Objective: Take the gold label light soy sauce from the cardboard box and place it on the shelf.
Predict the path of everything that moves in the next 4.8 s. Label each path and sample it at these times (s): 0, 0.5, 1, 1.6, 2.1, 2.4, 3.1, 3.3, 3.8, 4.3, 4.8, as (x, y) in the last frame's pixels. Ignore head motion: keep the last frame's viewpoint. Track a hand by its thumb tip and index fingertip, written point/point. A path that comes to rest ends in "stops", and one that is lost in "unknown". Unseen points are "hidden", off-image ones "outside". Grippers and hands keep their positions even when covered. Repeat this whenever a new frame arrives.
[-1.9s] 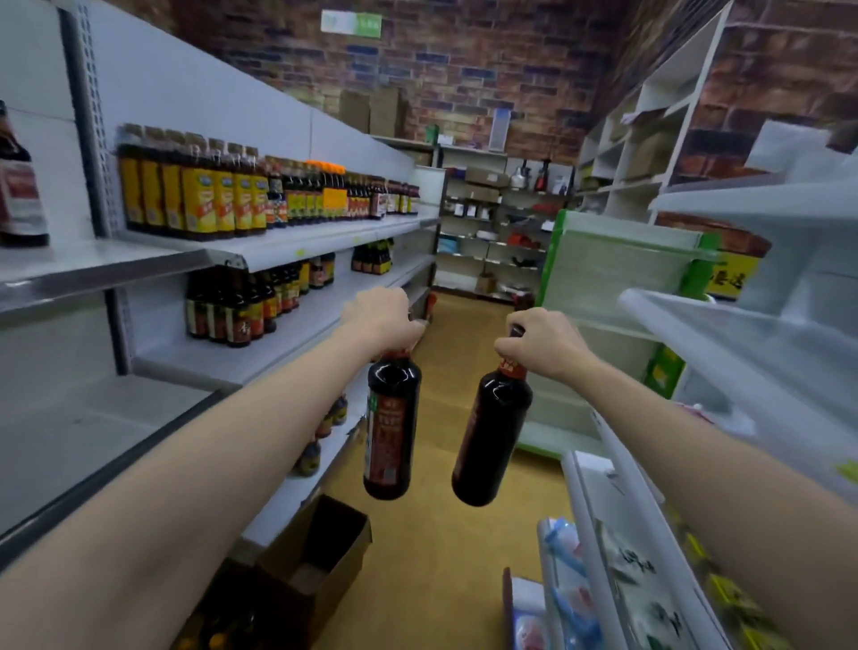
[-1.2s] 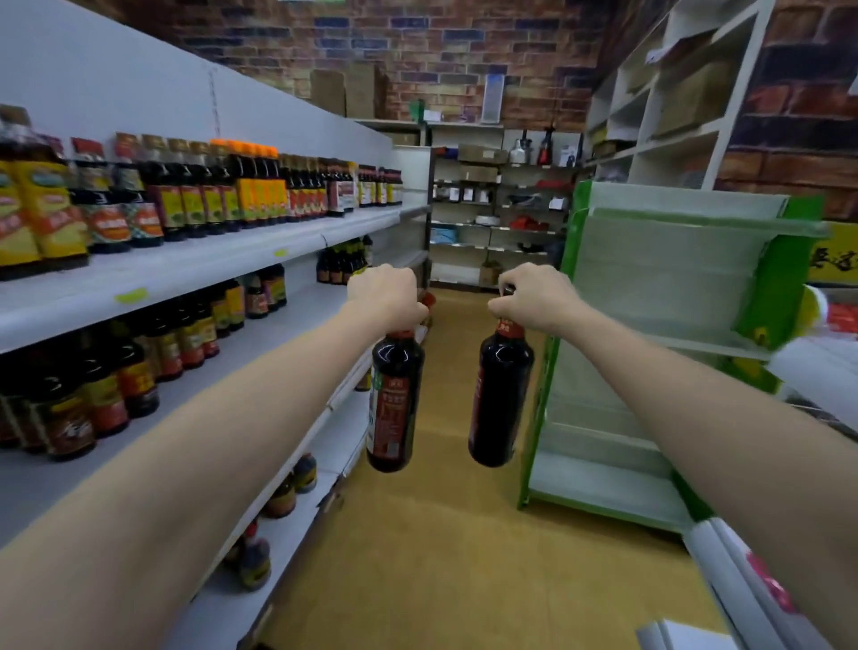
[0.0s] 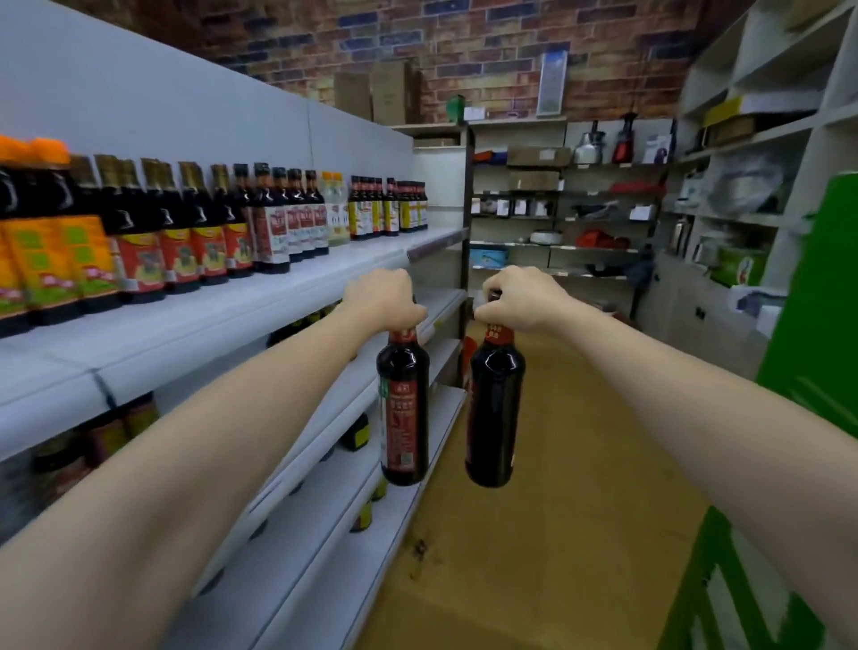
gold label light soy sauce bottle: (404, 406) (439, 298) (437, 239) (399, 211) (350, 221) (335, 224) (321, 228) (326, 227) (341, 221) (337, 220) (334, 221)
gold label light soy sauce bottle: (495, 405) (491, 297) (478, 244) (423, 211) (378, 219) (363, 222) (358, 220) (356, 220) (360, 218) (354, 219) (341, 220)
left hand: (415, 308)/(397, 312) (444, 235)/(433, 234) (438, 195)/(433, 197) (400, 166)/(396, 167) (342, 173)/(343, 174) (320, 174)/(323, 175) (313, 174)/(302, 173) (314, 174)/(310, 178) (348, 196)/(309, 184) (345, 254)/(317, 245) (339, 252)/(316, 246)
right hand: (481, 313)/(500, 316) (481, 241)/(493, 241) (475, 203)/(483, 202) (423, 174)/(429, 176) (371, 179)/(379, 182) (351, 180)/(354, 182) (350, 182)/(346, 177) (350, 183)/(343, 176) (356, 221)/(350, 195) (358, 248)/(347, 232) (347, 251)/(334, 239)

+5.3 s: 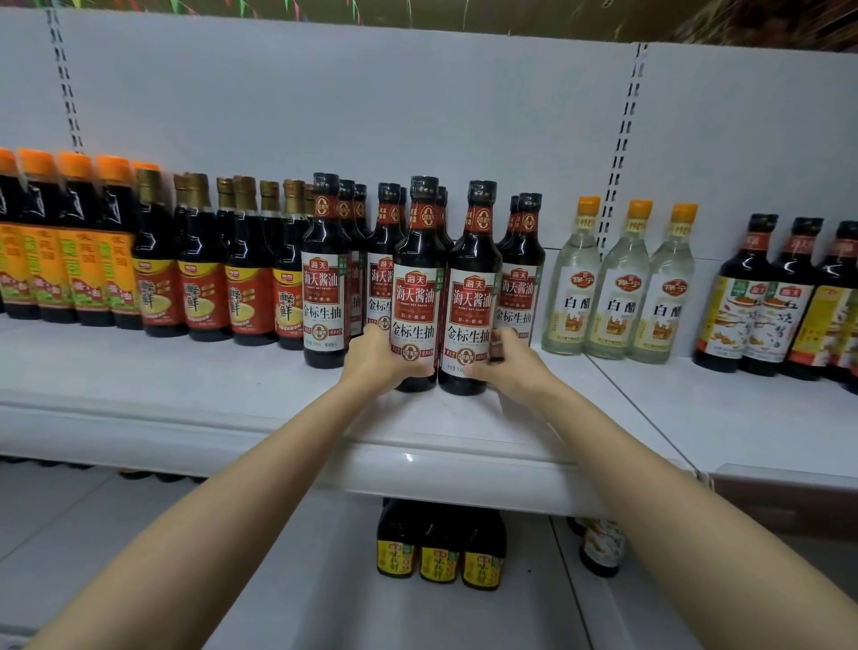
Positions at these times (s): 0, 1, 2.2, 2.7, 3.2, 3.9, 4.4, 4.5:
gold label light soy sauce bottle: (418, 295) (374, 285) (366, 290) hidden hidden hidden hidden hidden
gold label light soy sauce bottle: (469, 299) (422, 290) (416, 295) hidden hidden hidden hidden hidden
left hand: (431, 368)/(392, 340) (387, 344)/(360, 345) (227, 390)/(202, 369) outside unknown
right hand: (465, 368)/(480, 337) (417, 349)/(438, 326) (207, 430)/(246, 364) outside outside unknown

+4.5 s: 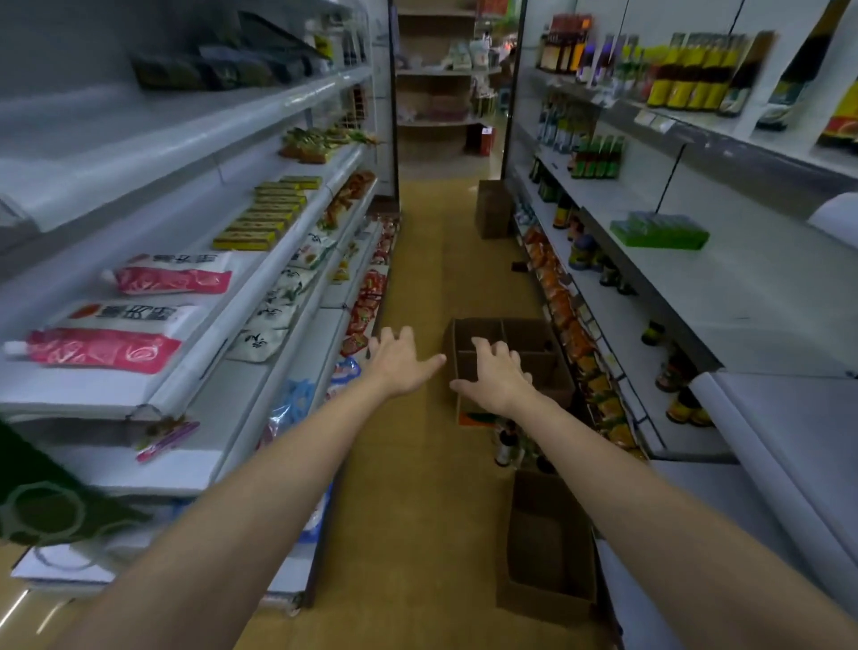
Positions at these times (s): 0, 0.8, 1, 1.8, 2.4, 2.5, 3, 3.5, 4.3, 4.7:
left hand: (444, 355)/(408, 332) (433, 229)/(410, 226) (432, 208)/(413, 207) (479, 172)/(471, 171) (491, 153)/(490, 155) (496, 154)/(497, 155) (535, 150)/(538, 151) (551, 172)/(562, 178) (537, 245)/(550, 250) (538, 291)/(552, 296)
right hand: (450, 379)/(474, 336) (428, 242)/(445, 228) (429, 218)/(445, 206) (477, 175)/(495, 169) (488, 160)/(505, 158) (494, 161)/(510, 159) (532, 155)/(550, 155) (546, 178)/(561, 183) (532, 247)/(540, 256) (531, 293)/(538, 304)

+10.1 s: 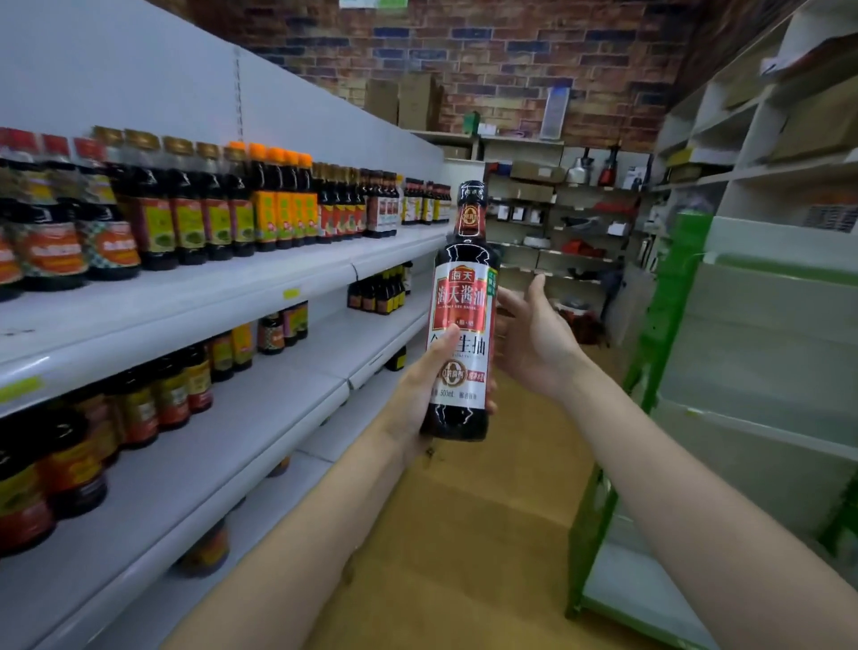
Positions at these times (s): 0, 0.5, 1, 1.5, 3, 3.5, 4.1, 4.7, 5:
gold label light soy sauce bottle: (463, 326) (510, 277) (494, 264) (478, 235) (429, 209) (432, 209) (426, 207) (414, 206) (418, 206)
left hand: (482, 342)/(493, 354) (524, 282)/(521, 299) (475, 256)/(498, 271) (484, 234)/(485, 244) (426, 218)/(415, 215) (424, 224)/(413, 215) (421, 225)/(412, 217) (410, 225)/(403, 221) (410, 224)/(402, 219)
right hand: (535, 276)/(473, 294) (553, 246)/(518, 263) (493, 239)/(489, 248) (479, 214)/(473, 222) (421, 205)/(414, 200) (426, 220)/(414, 213) (413, 227)/(407, 216) (401, 225)/(398, 217) (406, 224)/(401, 214)

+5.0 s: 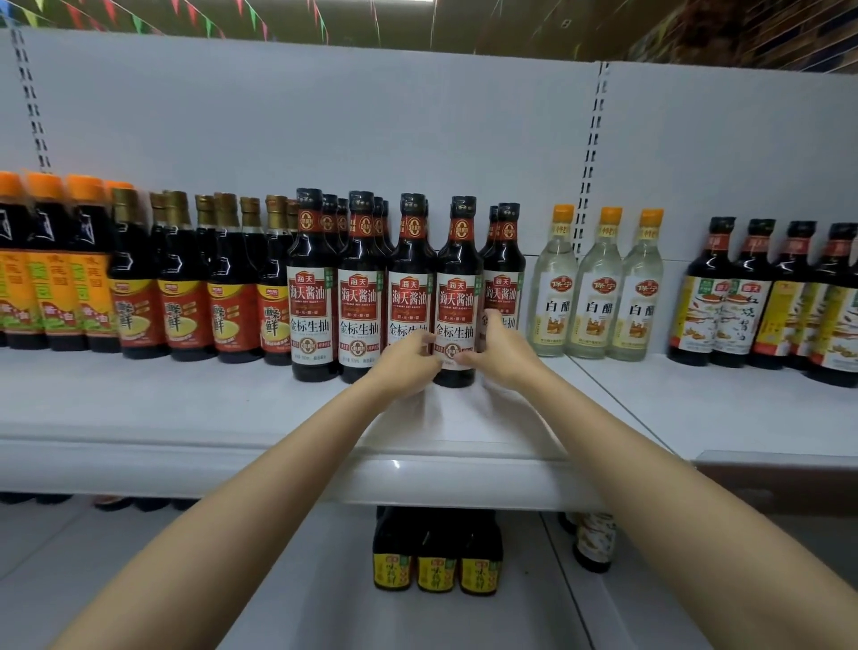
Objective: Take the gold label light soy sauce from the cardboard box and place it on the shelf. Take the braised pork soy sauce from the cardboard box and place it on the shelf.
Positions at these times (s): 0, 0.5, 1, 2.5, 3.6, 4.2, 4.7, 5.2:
left hand: (435, 359)/(435, 337) (235, 428)/(243, 405) outside unknown
right hand: (452, 357)/(474, 322) (253, 446)/(285, 386) outside unknown

